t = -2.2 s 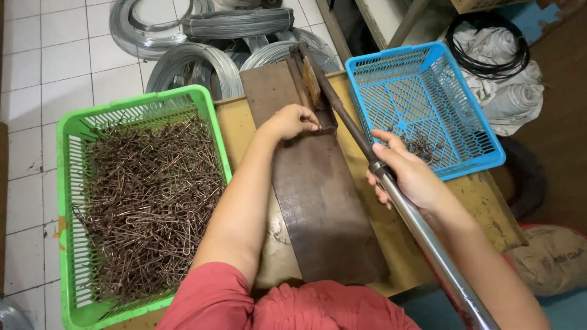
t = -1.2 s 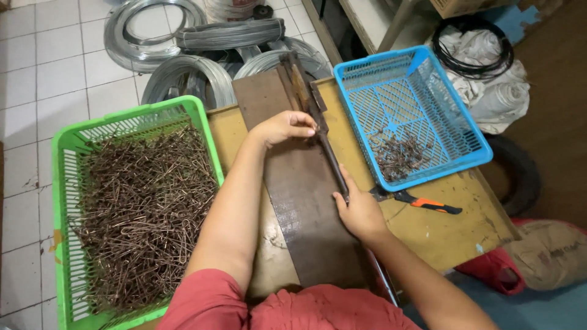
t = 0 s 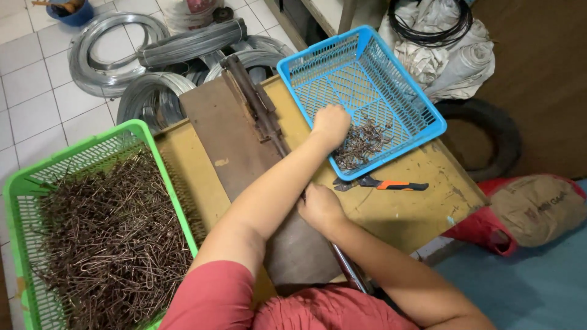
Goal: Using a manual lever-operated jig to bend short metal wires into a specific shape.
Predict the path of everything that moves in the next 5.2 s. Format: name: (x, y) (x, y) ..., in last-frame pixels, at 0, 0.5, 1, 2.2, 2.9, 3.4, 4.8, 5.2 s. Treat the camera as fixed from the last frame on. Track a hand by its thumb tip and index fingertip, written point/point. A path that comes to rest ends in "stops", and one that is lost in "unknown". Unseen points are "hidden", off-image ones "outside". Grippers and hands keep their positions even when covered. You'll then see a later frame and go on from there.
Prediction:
long steel jig lever: (305, 192) (303, 192) (298, 192) (296, 194) (296, 193) (294, 195) (300, 195) (301, 166)
short copper-colored wire loop: hidden hidden hidden (146, 171) (152, 159) (220, 145) (237, 115) (240, 114)
left hand: (343, 121)/(341, 123) (350, 119)/(363, 109) (221, 149)/(206, 131) (138, 174)/(126, 165) (145, 159)/(137, 152) (221, 157)/(220, 144) (227, 118)/(232, 112) (237, 115)/(234, 105)
right hand: (301, 196)/(307, 199) (301, 192)/(305, 191) (286, 191)/(288, 160) (281, 195)/(284, 163) (282, 195)/(284, 163) (281, 198)/(282, 166) (288, 200)/(284, 168) (294, 177)/(284, 139)

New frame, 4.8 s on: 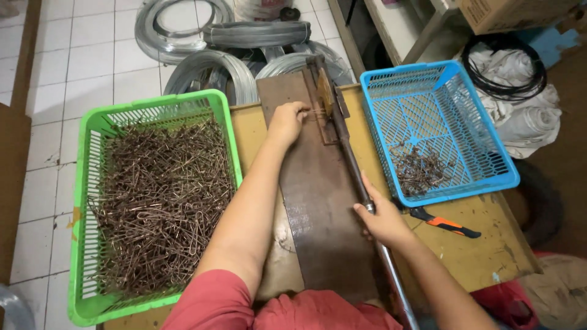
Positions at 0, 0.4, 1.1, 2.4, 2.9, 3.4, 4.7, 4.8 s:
long steel jig lever: (370, 207) (391, 179) (377, 203) (376, 199) (381, 196) (379, 197) (374, 202) (374, 201)
short copper-colored wire loop: (315, 112) (318, 112) (327, 113) (323, 113) stops
left hand: (305, 112)/(310, 108) (315, 112)/(315, 102) (326, 113)/(324, 107) (318, 114)/(319, 110) (316, 113)/(318, 111) (316, 112)/(317, 111) (320, 109)/(321, 106) (320, 109)/(321, 106)
right hand: (357, 208)/(359, 176) (382, 188)/(379, 149) (365, 203)/(369, 170) (364, 198)/(367, 168) (370, 196)/(372, 165) (368, 196)/(371, 166) (363, 199)/(366, 171) (363, 199)/(366, 170)

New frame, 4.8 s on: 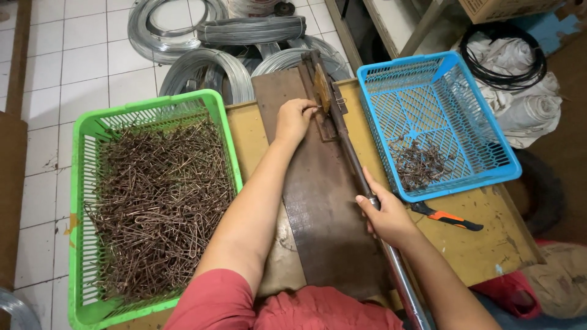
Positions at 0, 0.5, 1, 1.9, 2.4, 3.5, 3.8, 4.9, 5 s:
long steel jig lever: (372, 201) (372, 200) (367, 199) (363, 201) (358, 201) (363, 201) (365, 201) (362, 208) (363, 206)
left hand: (315, 108)/(316, 104) (313, 108)/(315, 100) (396, 148)/(396, 120) (392, 156)/(397, 129) (390, 157)/(395, 128) (360, 139)/(358, 128) (305, 102)/(300, 96) (310, 108)/(311, 106) (309, 108)/(311, 106)
right hand: (362, 199)/(363, 169) (361, 198)/(363, 170) (355, 196)/(358, 172) (352, 197)/(359, 177) (348, 197)/(355, 177) (353, 199)/(358, 178) (353, 193)/(359, 174) (357, 195)/(364, 171) (360, 192)/(365, 168)

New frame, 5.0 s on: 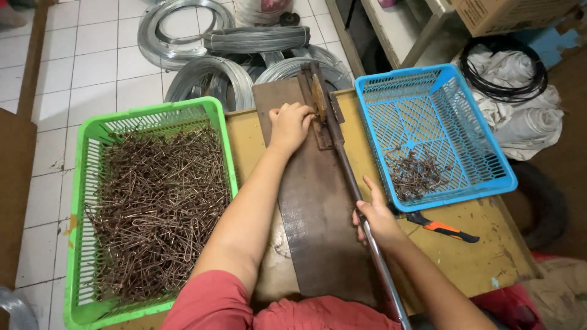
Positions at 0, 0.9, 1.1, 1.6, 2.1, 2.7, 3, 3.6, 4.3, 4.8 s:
long steel jig lever: (363, 216) (375, 205) (369, 215) (364, 217) (362, 214) stops
short copper-colored wire loop: (316, 116) (330, 149) (330, 148) (329, 145) hidden hidden hidden hidden hidden hidden
left hand: (311, 117)/(313, 115) (321, 162)/(326, 156) (324, 153)/(327, 149) (324, 151)/(329, 147) (400, 177)/(404, 155) (249, 153)/(251, 136) (205, 164)/(195, 147) (220, 167)/(210, 153) (197, 144)/(185, 136) (191, 141)/(190, 137)
right hand: (360, 202)/(366, 177) (370, 193)/(372, 170) (360, 205)/(366, 181) (353, 205)/(360, 193) (347, 201)/(355, 197) (348, 205)/(351, 200) (348, 207)/(349, 201) stops

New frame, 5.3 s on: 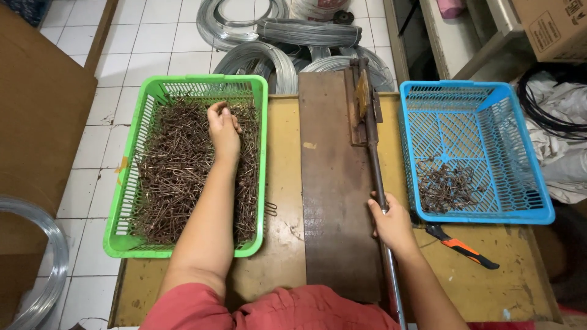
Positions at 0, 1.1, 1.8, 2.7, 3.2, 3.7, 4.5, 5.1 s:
long steel jig lever: (383, 210) (383, 210) (384, 210) (390, 211) (406, 195) (402, 204) stops
short copper-colored wire loop: hidden hidden (235, 109) (324, 124) (350, 118) (360, 112) (360, 113) (366, 113)
left hand: (223, 109)/(224, 102) (250, 135)/(237, 104) (240, 109)/(240, 111) (323, 121)/(325, 116) (350, 117)/(351, 115) (355, 113)/(358, 107) (357, 111)/(356, 103) (363, 111)/(362, 103)
right hand: (370, 203)/(371, 196) (370, 203)/(371, 197) (370, 203)/(371, 197) (378, 207)/(386, 183) (393, 198)/(405, 165) (387, 205)/(396, 174) (392, 201)/(397, 178) (393, 200)/(398, 177)

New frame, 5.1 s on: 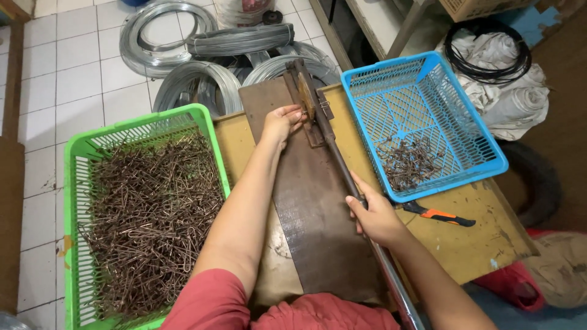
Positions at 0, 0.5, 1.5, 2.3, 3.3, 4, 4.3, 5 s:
long steel jig lever: (361, 203) (360, 202) (353, 207) (348, 206) stops
left hand: (302, 113)/(299, 105) (301, 112)/(299, 104) (383, 156)/(383, 133) (380, 184)/(386, 155) (378, 173)/(384, 145) (386, 167)/(384, 139) (386, 163)/(378, 139) (387, 164)/(381, 132)
right hand: (351, 199)/(350, 174) (351, 199)/(349, 174) (335, 206)/(346, 179) (339, 205)/(348, 195) (343, 204)/(349, 193) (342, 202)/(350, 187) (338, 204)/(346, 187) (338, 198)/(345, 203)

